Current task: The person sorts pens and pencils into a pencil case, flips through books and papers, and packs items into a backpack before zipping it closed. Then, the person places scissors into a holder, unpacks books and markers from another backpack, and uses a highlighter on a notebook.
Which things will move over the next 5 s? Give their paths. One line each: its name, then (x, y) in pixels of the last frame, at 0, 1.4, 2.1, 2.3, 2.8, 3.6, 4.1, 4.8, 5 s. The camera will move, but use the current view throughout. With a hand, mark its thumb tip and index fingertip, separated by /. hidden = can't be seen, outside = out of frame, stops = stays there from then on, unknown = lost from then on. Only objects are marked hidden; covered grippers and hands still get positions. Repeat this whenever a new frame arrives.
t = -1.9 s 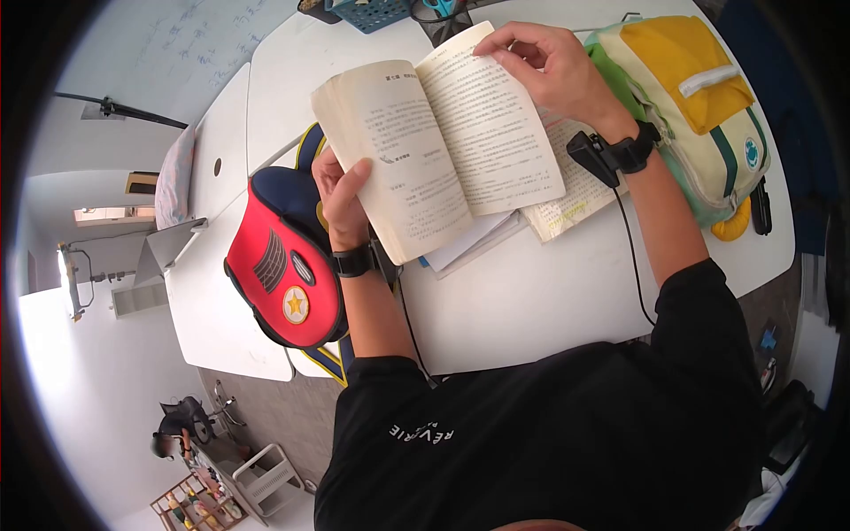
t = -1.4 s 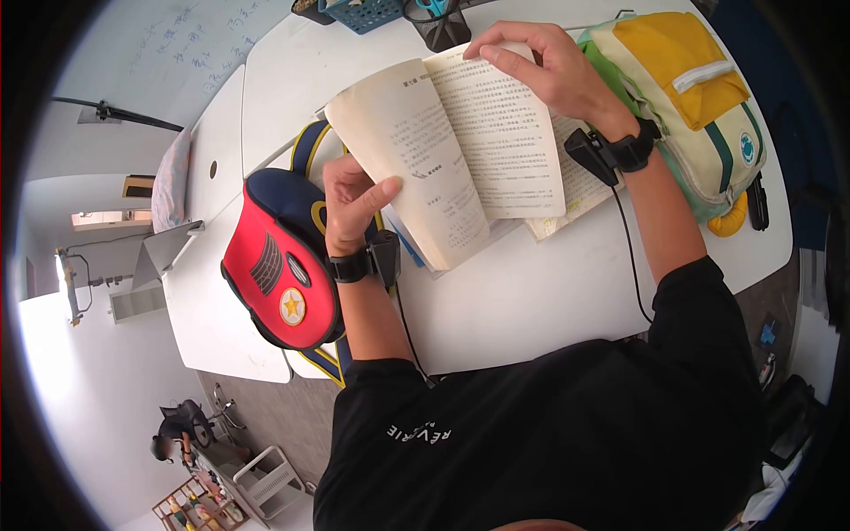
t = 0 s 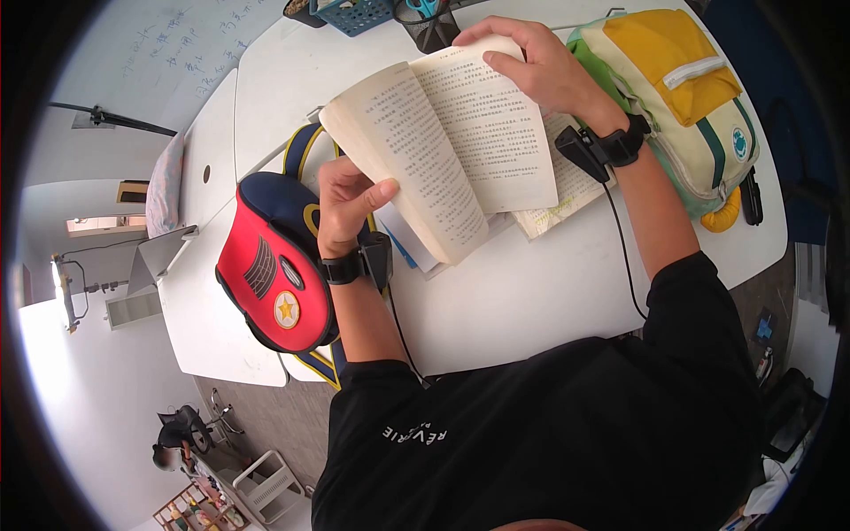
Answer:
paperback book with yellowed pages: (446, 141) (446, 140) (433, 143) (433, 144) (436, 144) (434, 145) (435, 146) (456, 157) (457, 156)
right hand: (488, 52)/(461, 44) (484, 47)/(457, 38) (486, 54)/(458, 42) (485, 54)/(457, 42) (485, 54)/(458, 43) (482, 54)/(457, 41) (469, 82)/(454, 40) (437, 146)/(445, 78) (438, 139)/(447, 79)

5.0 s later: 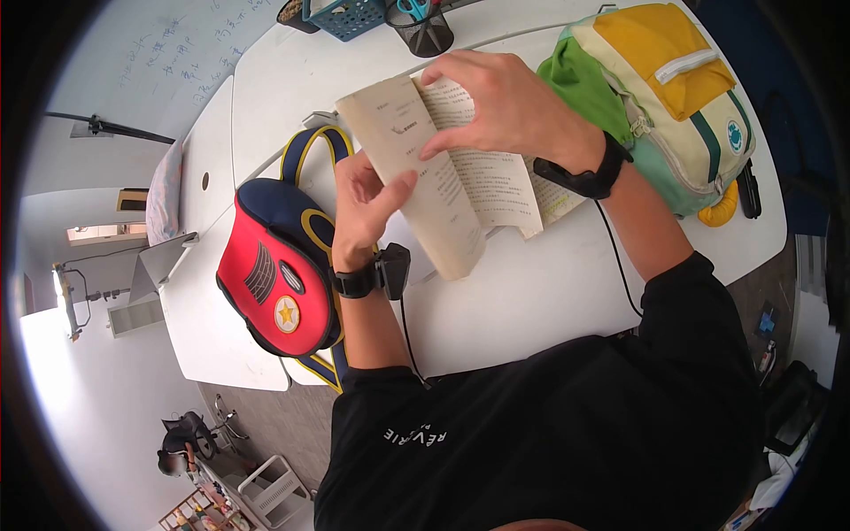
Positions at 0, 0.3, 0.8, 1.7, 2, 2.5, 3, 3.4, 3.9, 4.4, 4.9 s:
paperback book with yellowed pages: (449, 158) (425, 128) (430, 117) stops
left hand: (406, 178)/(416, 154) (332, 177)/(348, 151) (325, 165)/(338, 141) (330, 159)/(345, 137) stops
right hand: (430, 141)/(437, 82) (472, 49)/(461, 23) (480, 40)/(473, 12) (481, 40)/(476, 13) (480, 39)/(476, 12) (479, 38)/(475, 13) (504, 31)/(478, 11) (508, 30)/(476, 3) (516, 32)/(483, 10) stops

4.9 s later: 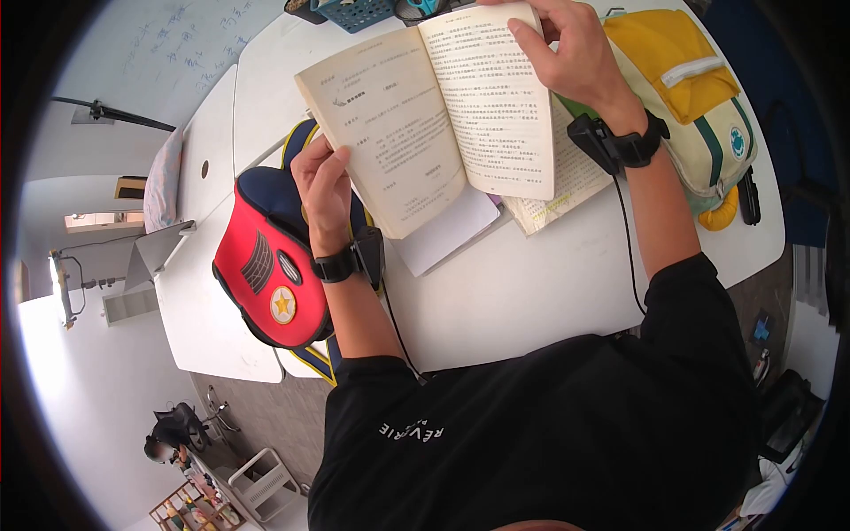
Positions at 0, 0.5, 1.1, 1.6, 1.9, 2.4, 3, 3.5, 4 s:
right hand: (525, 23)/(495, 5) (520, 27)/(494, 9) (521, 30)/(493, 12) (519, 29)/(491, 10) (519, 29)/(491, 9) (532, 27)/(493, 13) (532, 35)/(498, 28) (542, 38)/(499, 25) (541, 46)/(494, 27)

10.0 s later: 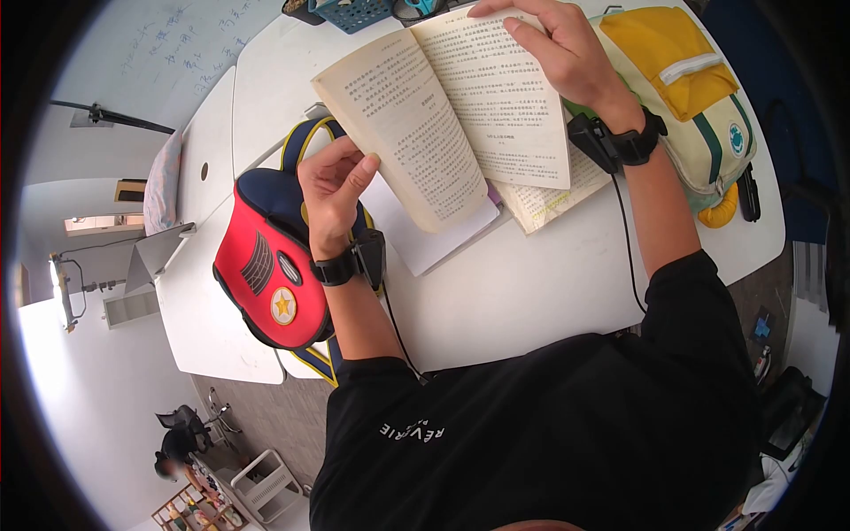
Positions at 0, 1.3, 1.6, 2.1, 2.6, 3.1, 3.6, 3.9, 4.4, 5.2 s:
right hand: (517, 25)/(486, 13) (522, 31)/(487, 15) (515, 29)/(487, 13) (509, 21)/(484, 15) (507, 19)/(483, 11) (519, 30)/(480, 3) (518, 30)/(484, 12) (512, 14)/(480, 5) (518, 21)/outside (514, 8)/(482, 6)

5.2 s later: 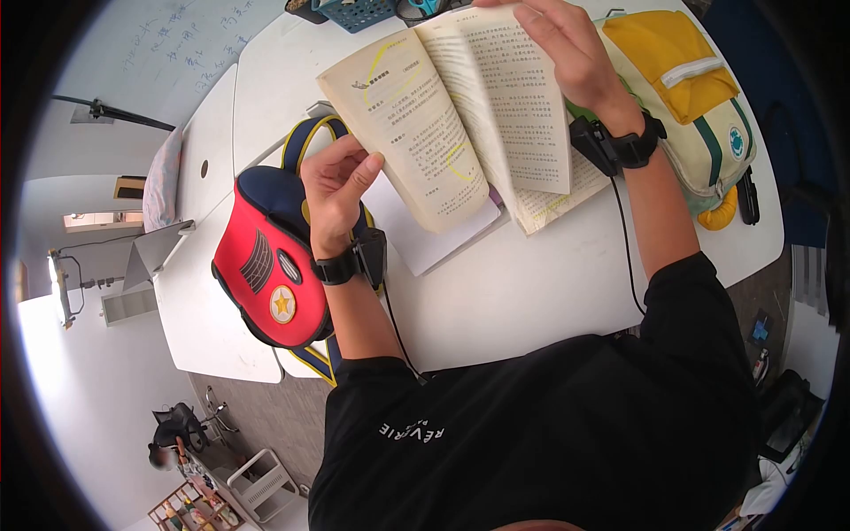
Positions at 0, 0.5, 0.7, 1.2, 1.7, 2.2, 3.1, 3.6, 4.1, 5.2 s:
paperback book with yellowed pages: (450, 108) (451, 108) (452, 107) (450, 107) (452, 110) (437, 124) (412, 122) (399, 140) (401, 142) (436, 124)
left hand: (377, 157)/(379, 132) (377, 158)/(378, 134) (377, 158)/(379, 134) (377, 157)/(378, 133) (376, 154)/(380, 137) (369, 160)/(375, 138) (333, 148)/(338, 127) (292, 140)/(292, 115) (287, 158)/(290, 132) (326, 149)/(316, 121)
right hand: (520, 9)/(487, 7) (526, 25)/outside (525, 28)/(497, 13) (516, 18)/(487, 2) (516, 34)/(494, 28) (486, 15)/outside (459, 32)/(431, 18) (459, 39)/(426, 25) (463, 37)/(432, 24) (479, 19)/(449, 6)

